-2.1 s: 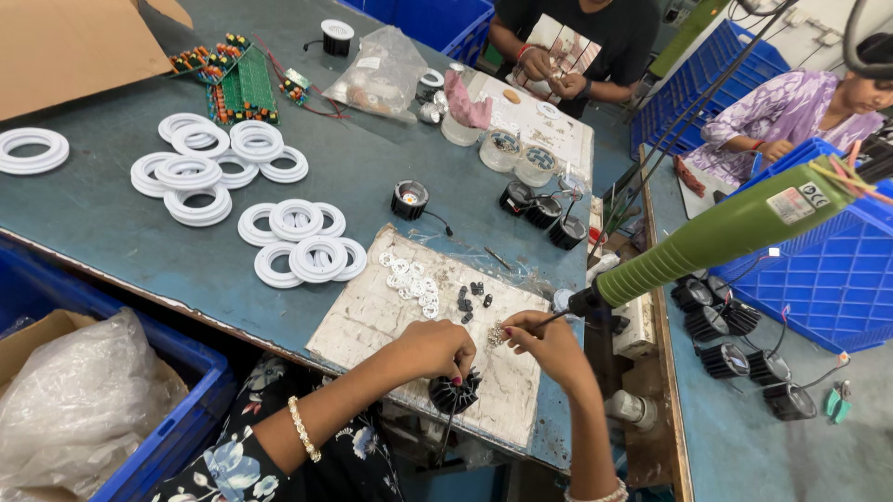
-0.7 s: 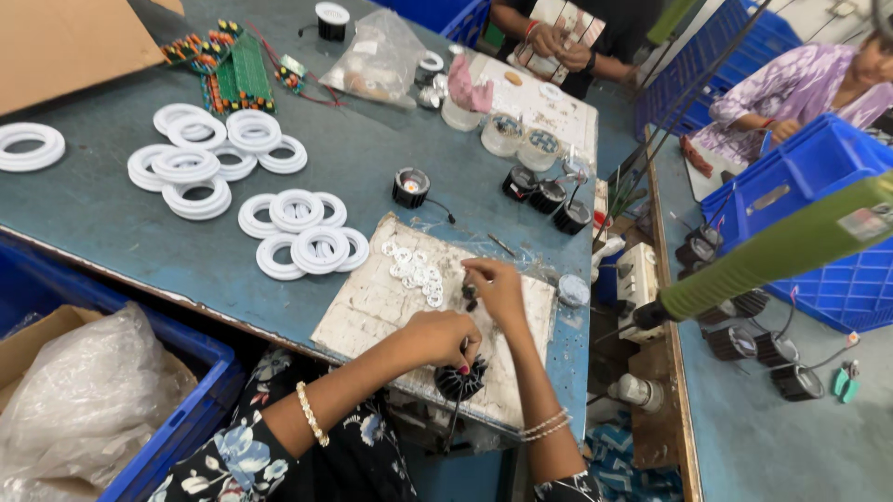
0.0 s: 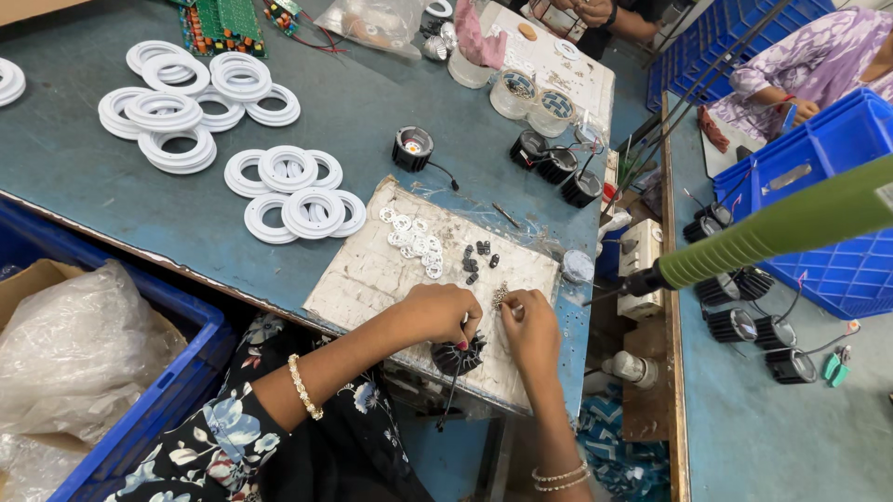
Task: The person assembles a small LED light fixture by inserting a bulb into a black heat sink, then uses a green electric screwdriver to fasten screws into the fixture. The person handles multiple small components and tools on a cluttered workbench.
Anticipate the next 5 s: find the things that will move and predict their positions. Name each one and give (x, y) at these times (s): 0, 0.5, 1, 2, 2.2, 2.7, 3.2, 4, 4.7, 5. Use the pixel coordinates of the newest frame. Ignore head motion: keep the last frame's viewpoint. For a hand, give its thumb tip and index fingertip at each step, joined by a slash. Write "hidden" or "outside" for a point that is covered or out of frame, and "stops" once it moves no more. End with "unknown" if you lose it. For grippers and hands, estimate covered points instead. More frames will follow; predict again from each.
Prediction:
green electric screwdriver: (774, 234) (774, 234) (766, 224) (731, 233) (723, 227) (651, 272) (634, 275) (618, 256) (597, 244) (630, 253)
left hand: (461, 350)/(459, 341) (459, 352)/(456, 341) (459, 349)/(455, 339) (457, 342)/(456, 336) (459, 329)/(458, 333) (463, 327)/(462, 333) stops
right hand: (505, 309)/(510, 304) (543, 301)/(543, 291) (574, 298)/(572, 294) (720, 289)/(700, 233) (805, 255)/(755, 210) (717, 323)/(586, 294) (686, 331)/(568, 301) (658, 318)/(552, 287) (637, 301)/(539, 277) (690, 309)/(567, 283)

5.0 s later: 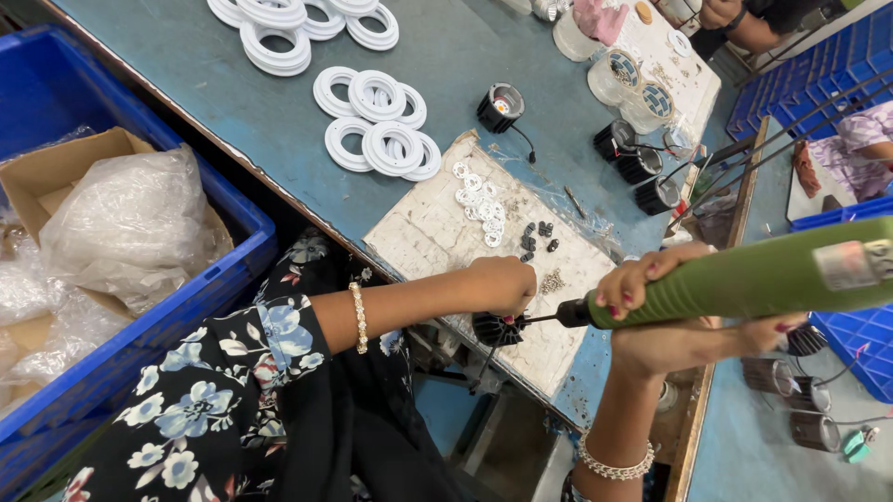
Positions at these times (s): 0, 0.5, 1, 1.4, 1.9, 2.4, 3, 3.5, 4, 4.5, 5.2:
green electric screwdriver: (739, 282) (776, 308) (796, 317) (798, 320) (805, 341) (811, 340) (756, 318) (722, 282) (700, 251) (694, 255) (730, 291)
left hand: (511, 305)/(510, 312) (524, 298)/(526, 298) (539, 285)/(536, 277) (559, 274)/(554, 272) (520, 306)/(518, 288) (521, 314)/(521, 295) (494, 335)/(508, 277) (488, 354)/(515, 284) (487, 351)/(503, 282) (492, 352)/(520, 299) (490, 354)/(519, 303)
right hand: (793, 357)/(654, 295) (837, 383)/(691, 311) (859, 390)/(708, 315) (855, 397)/(708, 322) (887, 437)/(757, 337) (891, 436)/(750, 334) (819, 405)/(683, 322) (777, 351)/(650, 291) (749, 312)/(630, 272) (730, 311)/(619, 270) (783, 368)/(655, 298)

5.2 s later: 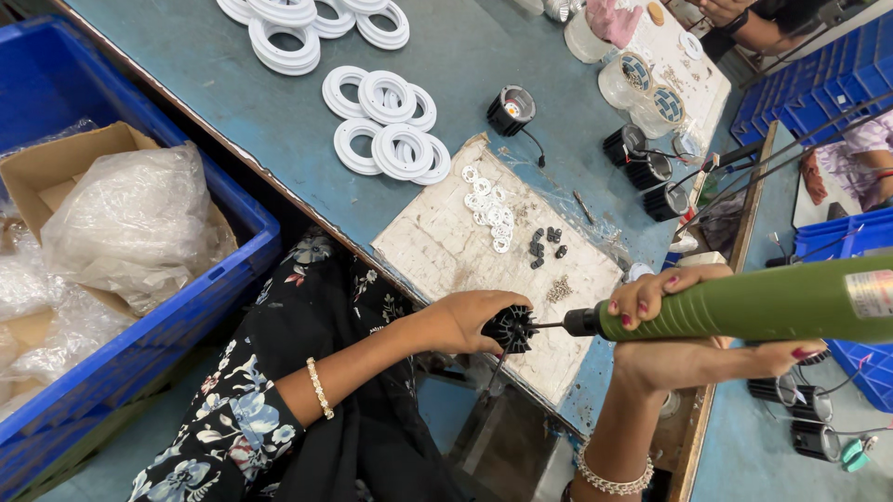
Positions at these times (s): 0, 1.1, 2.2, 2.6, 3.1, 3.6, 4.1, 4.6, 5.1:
green electric screwdriver: (746, 305) (733, 302) (767, 337) (757, 334) (745, 320) (733, 302) (725, 299) (738, 296) (743, 300)
left hand: (497, 357)/(527, 307) (499, 343)/(533, 307) (514, 315)/(523, 313) (513, 314)/(512, 310) (512, 323)/(514, 320) (528, 315)/(530, 318) (513, 313)/(516, 309) (514, 316)/(514, 318) (514, 326)/(515, 319)
right hand: (799, 386)/(668, 308) (801, 384)/(664, 308) (837, 420)/(688, 338) (815, 416)/(683, 334) (790, 400)/(675, 317) (782, 377)/(662, 304) (758, 375)/(653, 305) (769, 367)/(651, 298) (780, 366)/(645, 297)

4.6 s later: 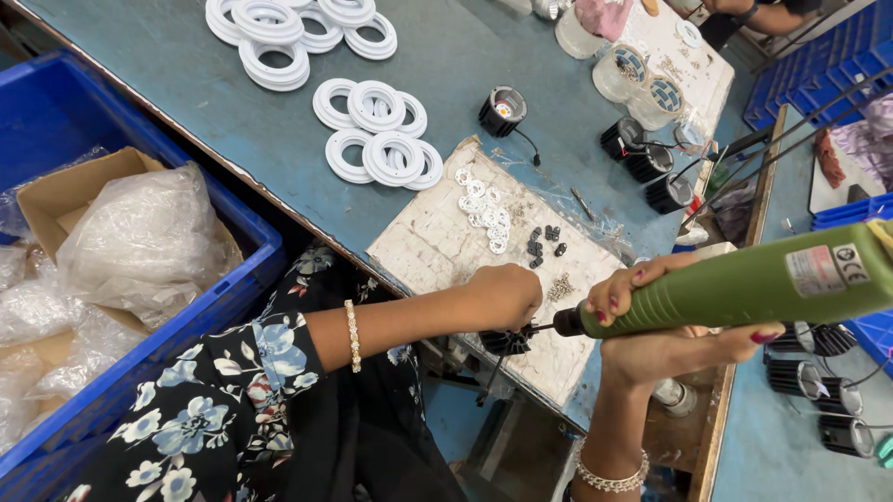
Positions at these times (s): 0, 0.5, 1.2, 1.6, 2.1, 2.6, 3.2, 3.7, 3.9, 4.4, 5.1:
right hand: (766, 359)/(646, 293) (776, 357)/(639, 292) (754, 356)/(628, 284) (780, 353)/(643, 289) (780, 347)/(641, 284) (792, 359)/(649, 289) (784, 363)/(652, 292) (787, 366)/(652, 301) (789, 372)/(657, 301) (780, 356)/(648, 297) (774, 368)/(635, 306)

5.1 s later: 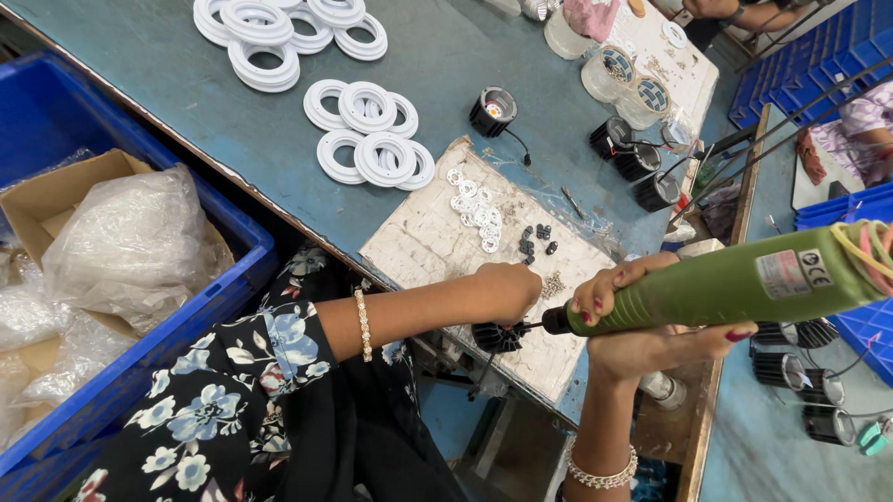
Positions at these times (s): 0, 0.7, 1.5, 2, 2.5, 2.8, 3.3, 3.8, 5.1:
green electric screwdriver: (714, 289) (725, 290) (731, 283) (710, 263) (696, 263) (708, 274) (705, 276) (705, 278) (672, 281)
left hand: (505, 317)/(513, 311) (512, 315)/(523, 307) (481, 344)/(521, 303) (491, 355)/(522, 293) (495, 355)/(517, 288) stops
right hand: (760, 355)/(627, 299) (764, 361)/(637, 299) (779, 349)/(654, 292) (742, 322)/(647, 264) (727, 324)/(624, 277) (766, 342)/(646, 282) (770, 343)/(641, 288) (761, 346)/(649, 288) (639, 256)/(653, 263)

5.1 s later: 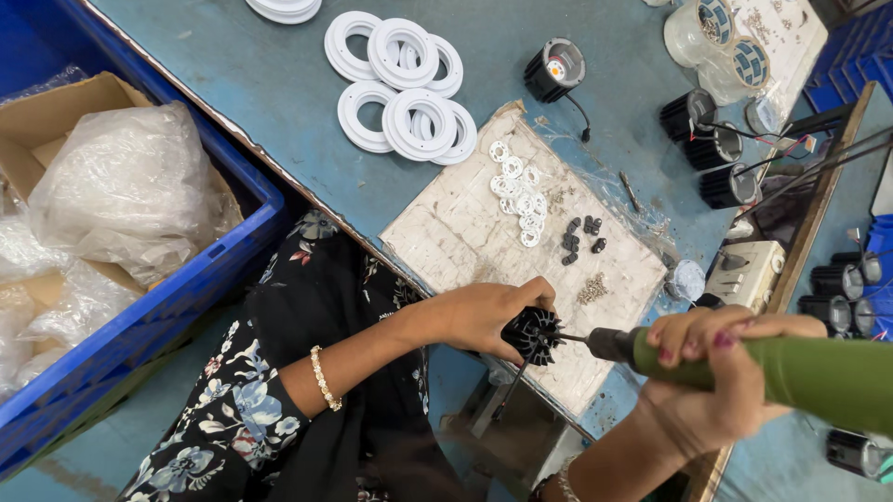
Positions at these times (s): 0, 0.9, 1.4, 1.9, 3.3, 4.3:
black finned LED heat sink: (532, 335) (535, 334) (533, 334) (532, 329) (528, 337) (544, 355)
green electric screwdriver: (774, 368) (798, 370) (821, 418) (798, 391) (867, 425) outside
left hand: (518, 366)/(547, 300) (518, 363)/(541, 295) (515, 363)/(542, 297) (519, 361)/(541, 294) (513, 369)/(551, 314) (526, 306)/(510, 313)
right hand: (732, 325)/(748, 334) (744, 308)/(742, 325) (776, 362)/(773, 378) (761, 341)/(750, 360) (892, 384)/(888, 389) (517, 385)/(585, 332)

